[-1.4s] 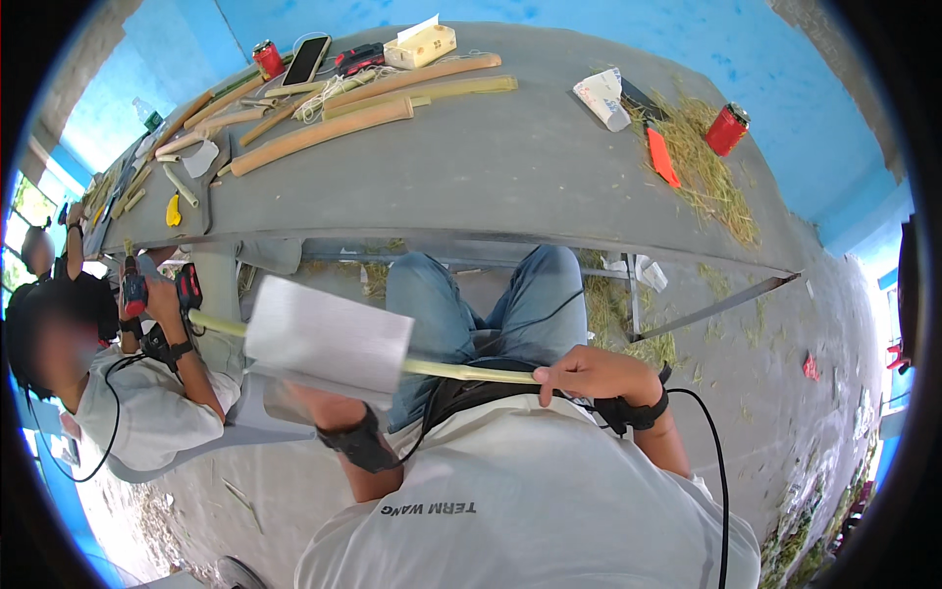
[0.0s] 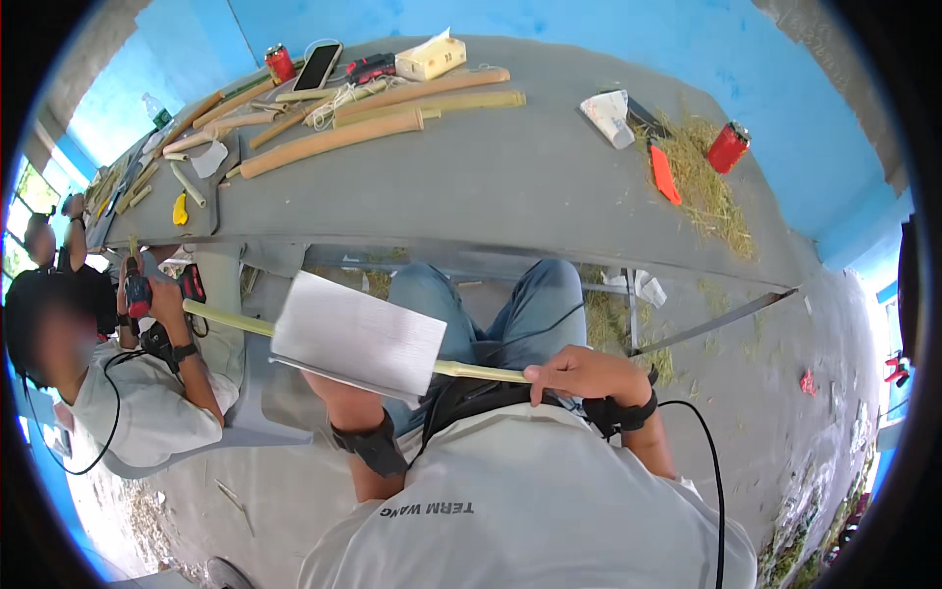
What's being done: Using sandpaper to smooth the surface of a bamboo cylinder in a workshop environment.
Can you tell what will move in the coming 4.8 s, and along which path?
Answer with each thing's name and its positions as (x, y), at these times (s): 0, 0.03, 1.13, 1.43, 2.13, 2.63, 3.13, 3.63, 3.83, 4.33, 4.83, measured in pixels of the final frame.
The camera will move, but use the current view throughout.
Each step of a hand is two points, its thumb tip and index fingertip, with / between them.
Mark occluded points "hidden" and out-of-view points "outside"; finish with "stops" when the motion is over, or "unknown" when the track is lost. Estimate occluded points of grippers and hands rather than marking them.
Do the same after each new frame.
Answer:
sheet of sandpaper: (359, 337) (360, 336) (330, 340) (276, 362) (318, 341) (360, 336) (352, 337) (376, 335) (301, 341) (301, 343) (290, 347)
thin green bamboo stick: (445, 368) (445, 364) (415, 368) (390, 389) (404, 368) (445, 365) (435, 368) (457, 370) (424, 371) (417, 374) (409, 375)
left hand: (292, 347)/(300, 314) (286, 348)/(299, 312) (273, 344)/(298, 307) (259, 361)/(249, 331) (269, 345)/(287, 313) (291, 339)/(309, 303) (289, 341)/(307, 307) (299, 335)/(324, 302) (265, 350)/(286, 317) (268, 354)/(288, 317) (253, 354)/(267, 318)
right hand: (530, 374)/(538, 402) (533, 373)/(540, 401) (519, 378)/(533, 409) (515, 388)/(536, 414) (531, 380)/(545, 406) (519, 375)/(528, 402) (517, 382)/(529, 405) (521, 381)/(527, 402) (562, 376)/(567, 393) (549, 378)/(552, 398) (542, 381)/(552, 400)

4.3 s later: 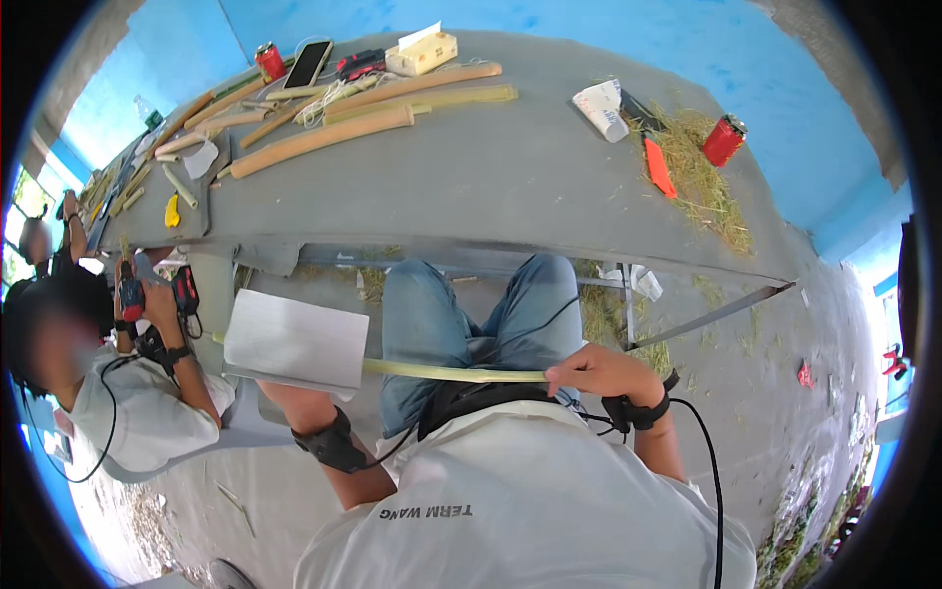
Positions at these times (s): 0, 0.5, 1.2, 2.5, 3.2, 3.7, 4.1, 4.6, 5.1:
sheet of sandpaper: (296, 342) (286, 346) (316, 337) (329, 330) (333, 327) (331, 327) (305, 334) (348, 325) (335, 330)
left hand: (263, 353)/(282, 316) (248, 353)/(262, 317) (265, 342)/(284, 307) (273, 328)/(293, 298) (276, 324)/(299, 296) (276, 325)/(298, 297) (256, 336)/(273, 307) (290, 320)/(309, 295) (280, 328)/(303, 299)
right hand: (544, 375)/(547, 395) (538, 378)/(548, 397) (519, 379)/(537, 402) (518, 381)/(535, 406) (516, 378)/(539, 406) stops

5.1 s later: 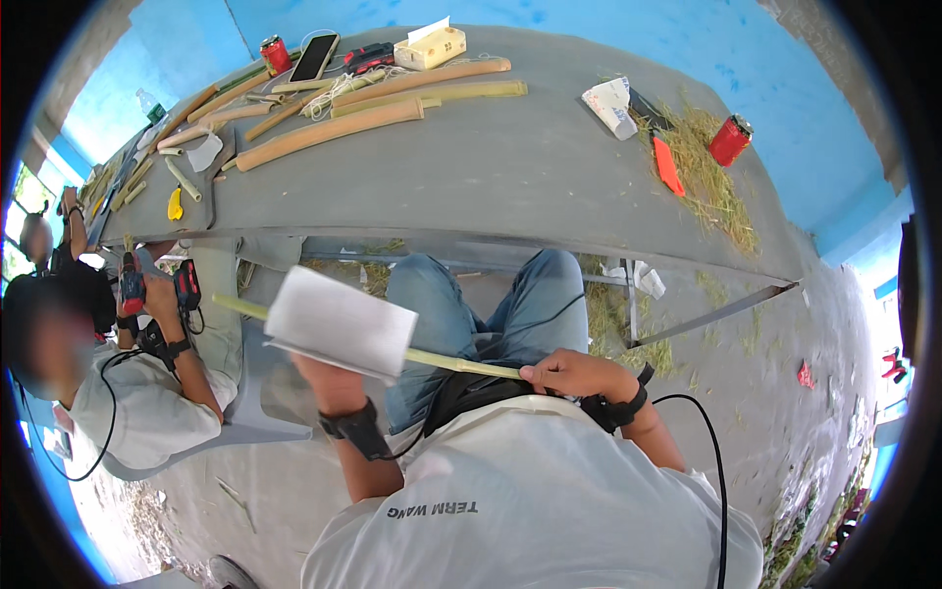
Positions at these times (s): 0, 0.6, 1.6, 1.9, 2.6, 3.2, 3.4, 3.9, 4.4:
sheet of sandpaper: (340, 324) (308, 326) (363, 321) (308, 332) (322, 325) (329, 323) (332, 324) (299, 331) (279, 338)
thin green bamboo stick: (417, 356) (398, 357) (437, 356) (400, 362) (403, 357) (407, 354) (408, 352) (398, 361) (392, 367)
left hand: (284, 322)/(308, 293) (266, 333)/(277, 303) (300, 313)/(324, 288) (262, 328)/(282, 300) (268, 324)/(290, 298) (274, 321)/(296, 294) (278, 322)/(300, 295) (260, 333)/(275, 304) (256, 338)/(257, 314)

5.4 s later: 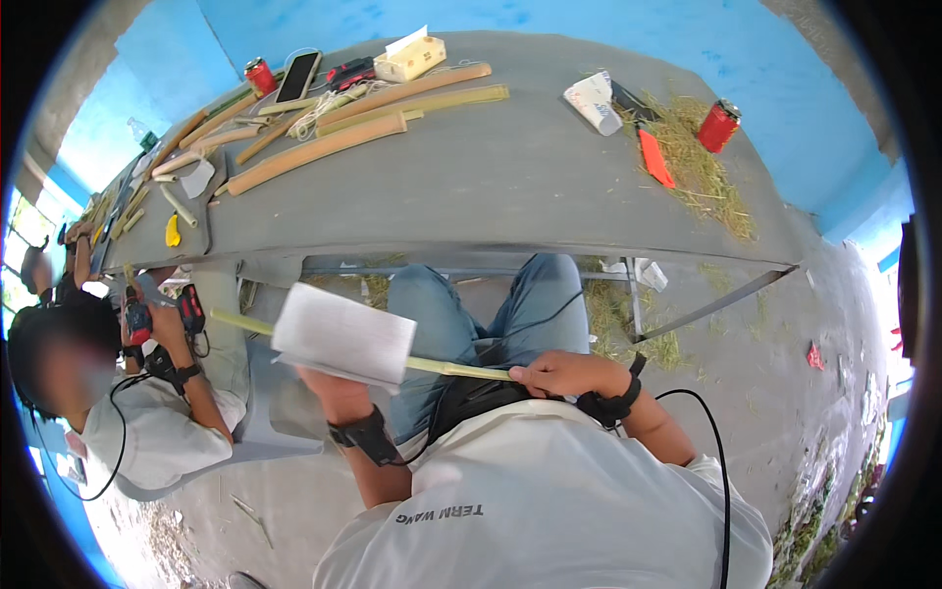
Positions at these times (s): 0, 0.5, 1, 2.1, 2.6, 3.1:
sheet of sandpaper: (343, 336) (281, 364) (277, 378) (280, 385) (303, 371) hidden
thin green bamboo stick: (418, 364) (393, 385) (391, 395) (398, 404) (413, 395) (420, 397)
left hand: (287, 346)/(299, 318) (256, 373)/(262, 340) (245, 386)/(259, 353) (278, 379)/(289, 338) (294, 364)/(304, 325) unknown
right hand: (510, 374)/(547, 399) (506, 378)/(547, 398) (503, 384)/(535, 401) (513, 387)/(541, 400) (528, 381)/(561, 398) (542, 383)/(577, 400)

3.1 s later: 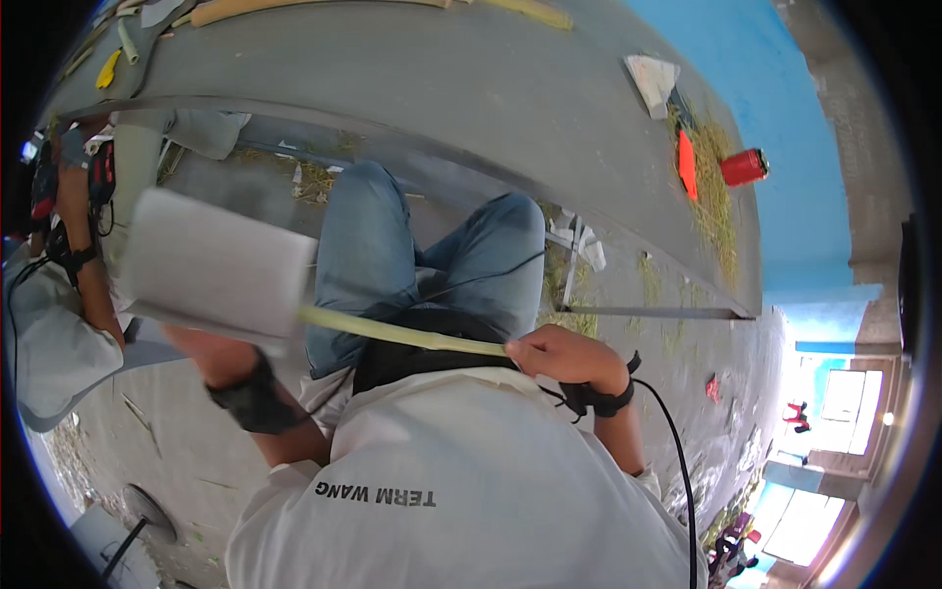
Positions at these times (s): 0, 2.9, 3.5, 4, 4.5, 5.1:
sheet of sandpaper: hidden (254, 255) (193, 264) (210, 252) (261, 249) (254, 252)
right hand: (503, 346)/(528, 372) (479, 352)/(501, 370) (513, 359)/(533, 380) (504, 362)/(525, 386) (484, 358)/(506, 384) (492, 354)/(514, 381)

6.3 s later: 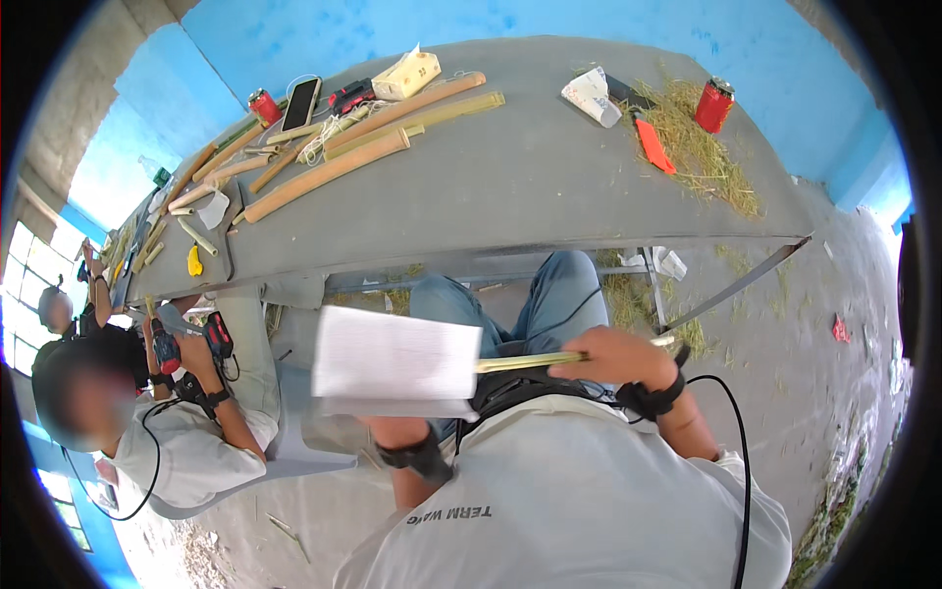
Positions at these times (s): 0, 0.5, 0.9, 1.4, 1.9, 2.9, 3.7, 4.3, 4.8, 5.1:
sheet of sandpaper: (396, 361) (392, 357) (393, 322) (418, 314) (426, 341) (390, 385) (401, 350) (310, 367) (585, 48) (484, 50)
thin green bamboo stick: (515, 362) (528, 329) (519, 347) (521, 360) (522, 373) (530, 356) (512, 361) (469, 147) (425, 1) (455, 64)
left hand: (354, 369)/(369, 327) (360, 371)/(345, 339) (336, 331)/(346, 299) (387, 323)/(383, 301) (390, 348)/(379, 314) (318, 373)/(323, 346) (304, 357)/(332, 346) (203, 343)/(261, 340) (562, 153)/(485, 29) (471, 74)/(420, 64)
right hand: (559, 375)/(585, 371) (572, 340)/(589, 343) (571, 358)/(580, 360) (564, 362)/(575, 366) (560, 377)/(568, 383) (568, 350)/(571, 365) (541, 360)/(545, 370) (592, 186)/(573, 171) (430, 9)/(438, 9) (462, 70)/(464, 64)

